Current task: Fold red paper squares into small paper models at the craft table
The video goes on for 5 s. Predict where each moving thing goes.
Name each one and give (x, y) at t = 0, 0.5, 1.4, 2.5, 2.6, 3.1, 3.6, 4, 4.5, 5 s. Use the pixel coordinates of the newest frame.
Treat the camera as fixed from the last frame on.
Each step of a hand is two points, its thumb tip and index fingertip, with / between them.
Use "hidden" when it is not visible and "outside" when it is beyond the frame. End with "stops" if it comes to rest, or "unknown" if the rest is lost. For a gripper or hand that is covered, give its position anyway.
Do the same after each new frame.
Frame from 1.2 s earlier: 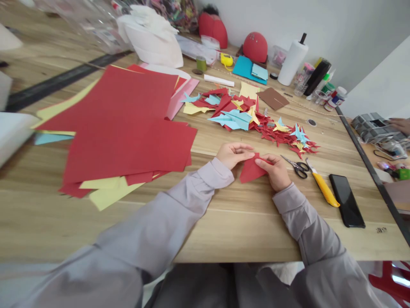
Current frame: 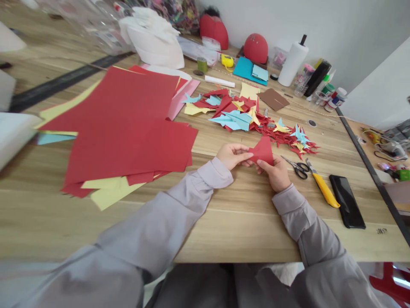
small folded red paper: (263, 151) (263, 152) (263, 152) (260, 146) (259, 147) (254, 150) (253, 150) (253, 151) (255, 149) (257, 146)
left hand: (257, 155)/(252, 152) (259, 157)/(252, 154) (258, 159)/(252, 154) (258, 161)/(253, 158) (258, 163)/(254, 159) (257, 167)/(256, 159) (259, 165)/(256, 155) (260, 164)/(256, 157) stops
right hand: (256, 161)/(258, 161) (255, 162)/(257, 161) (256, 160)/(259, 158) (260, 159)/(265, 149) (260, 158)/(267, 146) (260, 158)/(262, 154) (256, 161)/(259, 159) stops

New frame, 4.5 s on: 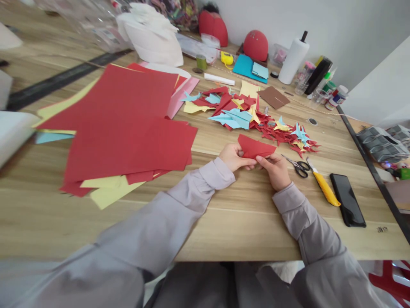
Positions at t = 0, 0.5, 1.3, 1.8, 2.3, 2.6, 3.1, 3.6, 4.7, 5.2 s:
right hand: (256, 157)/(259, 161) (256, 157)/(258, 160) (264, 151)/(261, 160) (260, 154)/(260, 160) (259, 155)/(260, 162) (259, 155)/(259, 161) (261, 153)/(259, 162) (258, 155)/(260, 164) (260, 154)/(262, 162) (255, 159)/(259, 165)

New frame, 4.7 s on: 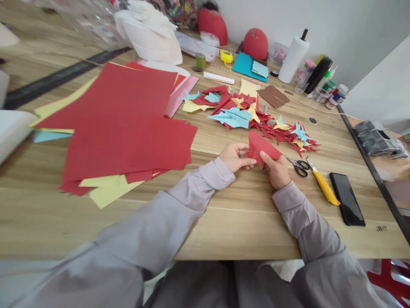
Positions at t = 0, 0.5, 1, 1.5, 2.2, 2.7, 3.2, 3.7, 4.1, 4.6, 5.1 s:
left hand: (262, 165)/(257, 152) (262, 164)/(257, 153) (261, 164)/(259, 156) (258, 159)/(256, 145) (258, 155)/(255, 146) (256, 149)/(252, 144) (260, 160)/(252, 153) (260, 161)/(256, 150) (259, 158)/(256, 148) (258, 152)/(254, 146) (252, 142)/(249, 145)
right hand: (260, 153)/(261, 161) (255, 158)/(258, 164) (258, 159)/(259, 167) (260, 156)/(261, 154) (261, 153)/(259, 155) (257, 156)/(257, 159) (256, 156)/(259, 166) (259, 154)/(257, 159) (259, 155)/(258, 159) (250, 162)/(254, 167) (250, 163)/(254, 167)

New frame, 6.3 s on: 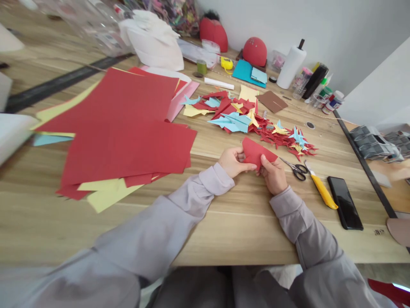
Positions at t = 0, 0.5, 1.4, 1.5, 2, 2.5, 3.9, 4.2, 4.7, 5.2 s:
left hand: (261, 169)/(255, 156) (260, 168)/(256, 154) (260, 166)/(254, 156) (261, 167)/(255, 157) (262, 167)/(256, 157) (258, 157)/(254, 151) (256, 155)/(252, 149) (254, 152)/(246, 146) (255, 152)/(251, 146) (256, 158)/(252, 150)

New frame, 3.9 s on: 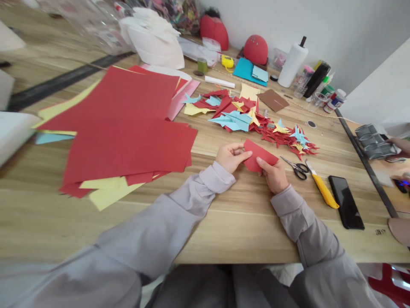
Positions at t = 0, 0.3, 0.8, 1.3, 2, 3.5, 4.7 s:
small folded red paper: (258, 157) (257, 156) (259, 155) (257, 155) (256, 150) (254, 164) (254, 159)
right hand: (257, 158)/(258, 162) (257, 159)/(258, 161) (259, 157)/(259, 160) (269, 151)/(262, 163) (258, 157)/(258, 167) stops

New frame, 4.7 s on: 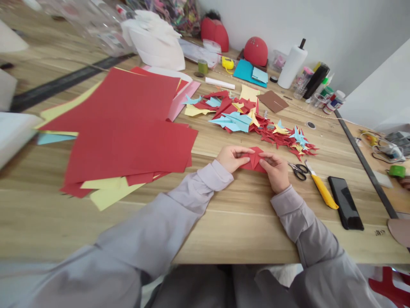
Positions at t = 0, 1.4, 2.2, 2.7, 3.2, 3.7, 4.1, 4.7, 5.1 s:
small folded red paper: (254, 160) (253, 164) (254, 167) (254, 168) (253, 167) (253, 167) (253, 169) stops
left hand: (253, 160)/(255, 152) (254, 160)/(254, 155) (258, 156)/(251, 157) (258, 157)/(248, 156) (256, 151)/(250, 152) (257, 158)/(250, 151) (258, 159)/(251, 151) (258, 165)/(254, 153) (257, 166)/(254, 154)
right hand: (259, 160)/(259, 155) (256, 163)/(256, 158) (259, 157)/(258, 161) (258, 157)/(263, 158) (259, 157)/(265, 157) (262, 154)/(261, 161) (257, 157)/(259, 168) stops

